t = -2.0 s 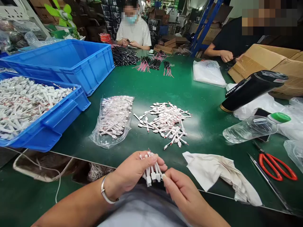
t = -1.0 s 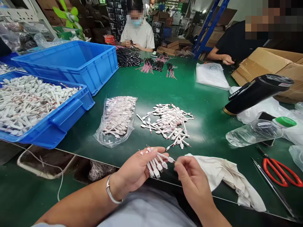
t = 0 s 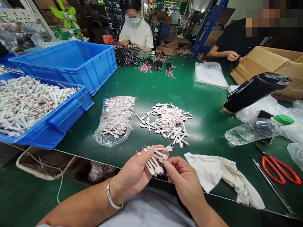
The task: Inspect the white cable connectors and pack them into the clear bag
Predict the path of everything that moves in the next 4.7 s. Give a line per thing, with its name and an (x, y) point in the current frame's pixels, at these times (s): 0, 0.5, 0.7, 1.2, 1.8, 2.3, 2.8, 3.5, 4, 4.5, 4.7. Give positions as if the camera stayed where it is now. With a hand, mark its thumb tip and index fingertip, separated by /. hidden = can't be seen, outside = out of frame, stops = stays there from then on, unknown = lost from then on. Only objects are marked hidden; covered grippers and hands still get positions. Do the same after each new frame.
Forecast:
bunch of white cable connectors: (155, 160) (155, 159) (155, 159) (157, 159) (161, 161) (158, 158) (166, 183) (163, 177) (162, 178) (164, 180) (164, 180)
left hand: (153, 146)/(163, 147) (153, 147)/(162, 147) (154, 146)/(162, 146) (156, 145)/(165, 145) (160, 149)/(168, 149) (155, 143)/(164, 144) (165, 193)/(179, 182) (155, 209)/(160, 154) (159, 209)/(163, 156) (165, 213)/(174, 156) (164, 209)/(171, 156)
right hand: (165, 162)/(165, 169) (166, 166)/(164, 178) (164, 166)/(164, 180) (158, 174)/(160, 187) (157, 173)/(158, 191) (153, 180)/(155, 189) (177, 186)/(152, 184) (161, 190)/(148, 181) (160, 182)/(147, 182) (160, 187)/(151, 186) (159, 187)/(149, 184)

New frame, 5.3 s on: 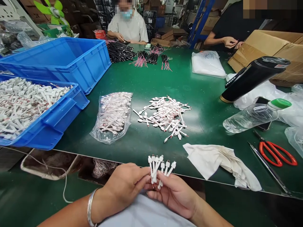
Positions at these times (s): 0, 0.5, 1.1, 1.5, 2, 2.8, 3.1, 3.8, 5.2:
bunch of white cable connectors: (159, 170) (161, 171) (161, 172) (159, 175) (155, 174) (128, 150) (109, 123) hidden hidden
left hand: (148, 175)/(151, 176) (153, 184)/(153, 186) (154, 187)/(151, 193) (158, 198)/(169, 185) (147, 173)/(156, 157) (127, 154)/(135, 152) (107, 132)/(108, 132) (142, 113)/(140, 115) (166, 161)/(170, 151)
right hand: (158, 173)/(147, 175) (156, 173)/(146, 176) (155, 175)/(145, 176) (150, 186)/(155, 205) (147, 168)/(153, 185) (140, 181)/(127, 187) (147, 179)/(136, 188) (171, 151)/(169, 157) (182, 163)/(181, 161)

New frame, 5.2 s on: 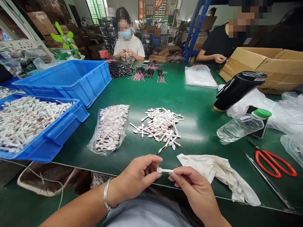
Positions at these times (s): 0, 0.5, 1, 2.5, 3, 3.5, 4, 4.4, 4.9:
short white cable connector: (166, 171) (164, 173) (161, 165) (163, 165) (163, 165) (163, 165) (163, 165) (163, 164) (111, 151)
short white cable connector: hidden hidden (138, 130) (161, 160) (165, 163) (165, 163) (165, 163) (163, 162) (112, 150)
short white cable connector: hidden hidden hidden hidden (159, 149) (162, 158) (164, 158) (163, 160) (113, 148)
left hand: (158, 173)/(162, 163) (161, 168)/(159, 179) (135, 134)/(135, 136) (158, 153)/(156, 154) (153, 146)/(155, 149) (159, 157)/(160, 157) (161, 159)/(162, 156) (158, 163)/(155, 166) (113, 148)/(111, 152)
right hand: (174, 175)/(173, 173) (174, 173)/(171, 181) (172, 169)/(169, 163) (168, 165)/(163, 162) (175, 161)/(172, 149) (174, 167)/(168, 161) (173, 162)/(169, 163) (174, 163)/(170, 163) (175, 166)/(172, 166)

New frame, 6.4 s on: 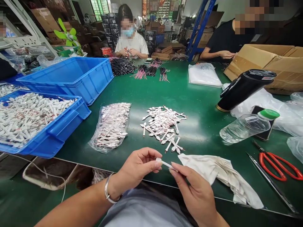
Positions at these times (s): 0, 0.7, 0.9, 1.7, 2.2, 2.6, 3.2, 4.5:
short white cable connector: (164, 163) (164, 167) (164, 168) (159, 167) (156, 163) (154, 166) stops
short white cable connector: hidden hidden hidden hidden (170, 142) (176, 142) (167, 163) (159, 164)
left hand: (165, 164)/(162, 159) (158, 168)/(161, 166) (158, 170)/(160, 169) (153, 165)/(156, 166) (153, 166)/(156, 164) (151, 157)/(155, 147) (158, 165)/(162, 160) (155, 166)/(158, 161)
right hand: (174, 174)/(171, 165) (177, 173)/(173, 167) (177, 173)/(173, 168) (167, 166)/(167, 173) (168, 140)/(170, 145) (179, 140)/(177, 142) (173, 167)/(170, 163) (169, 143)/(170, 146)

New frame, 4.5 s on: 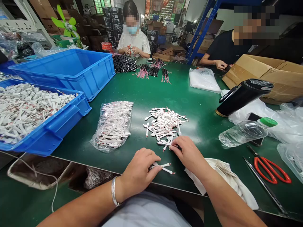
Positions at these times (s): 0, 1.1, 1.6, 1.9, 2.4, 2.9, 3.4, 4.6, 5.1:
short white cable connector: (170, 145) (167, 163) (164, 163) (164, 164) hidden hidden hidden hidden hidden
short white cable connector: hidden hidden (174, 144) (173, 144) (165, 155) (168, 166) (165, 164) hidden hidden
left hand: (160, 167)/(162, 162) (162, 158)/(159, 172) (160, 166)/(162, 168) (161, 168)/(162, 169) (164, 164)/(163, 153) (164, 163)/(162, 172) (161, 167)/(164, 164) (159, 158)/(157, 168) (161, 168)/(164, 166)
right hand: (172, 145)/(173, 148) (177, 160)/(173, 163) (176, 148)/(174, 148) (178, 144)/(173, 145) (176, 158)/(168, 156) (179, 167)/(173, 166) (172, 158)/(169, 161) (175, 161)/(178, 171) (170, 145)/(174, 148)

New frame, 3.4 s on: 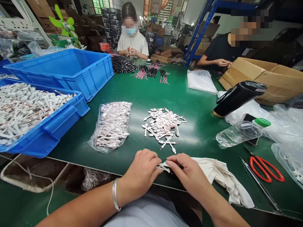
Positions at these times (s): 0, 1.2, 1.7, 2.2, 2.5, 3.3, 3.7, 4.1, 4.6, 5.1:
short white cable connector: (171, 146) (171, 146) (170, 145) (168, 157) (165, 167) (164, 164) (166, 166) (157, 160) (120, 153) hidden
left hand: (160, 167)/(163, 164) (158, 158)/(156, 168) (160, 168)/(163, 166) (164, 168)/(165, 164) (162, 165)/(163, 172) (159, 167)/(157, 166) (155, 168)/(158, 168) (148, 160)/(150, 161) (129, 155)/(132, 154) (94, 157)/(99, 151)
right hand: (171, 158)/(168, 161) (174, 161)/(176, 171) (168, 145)/(173, 148) (169, 156)/(170, 161) (174, 166)/(172, 161) (168, 158)/(166, 159) (174, 162)/(171, 163) (170, 171)/(167, 168) (130, 158)/(122, 148) (111, 137)/(110, 137)

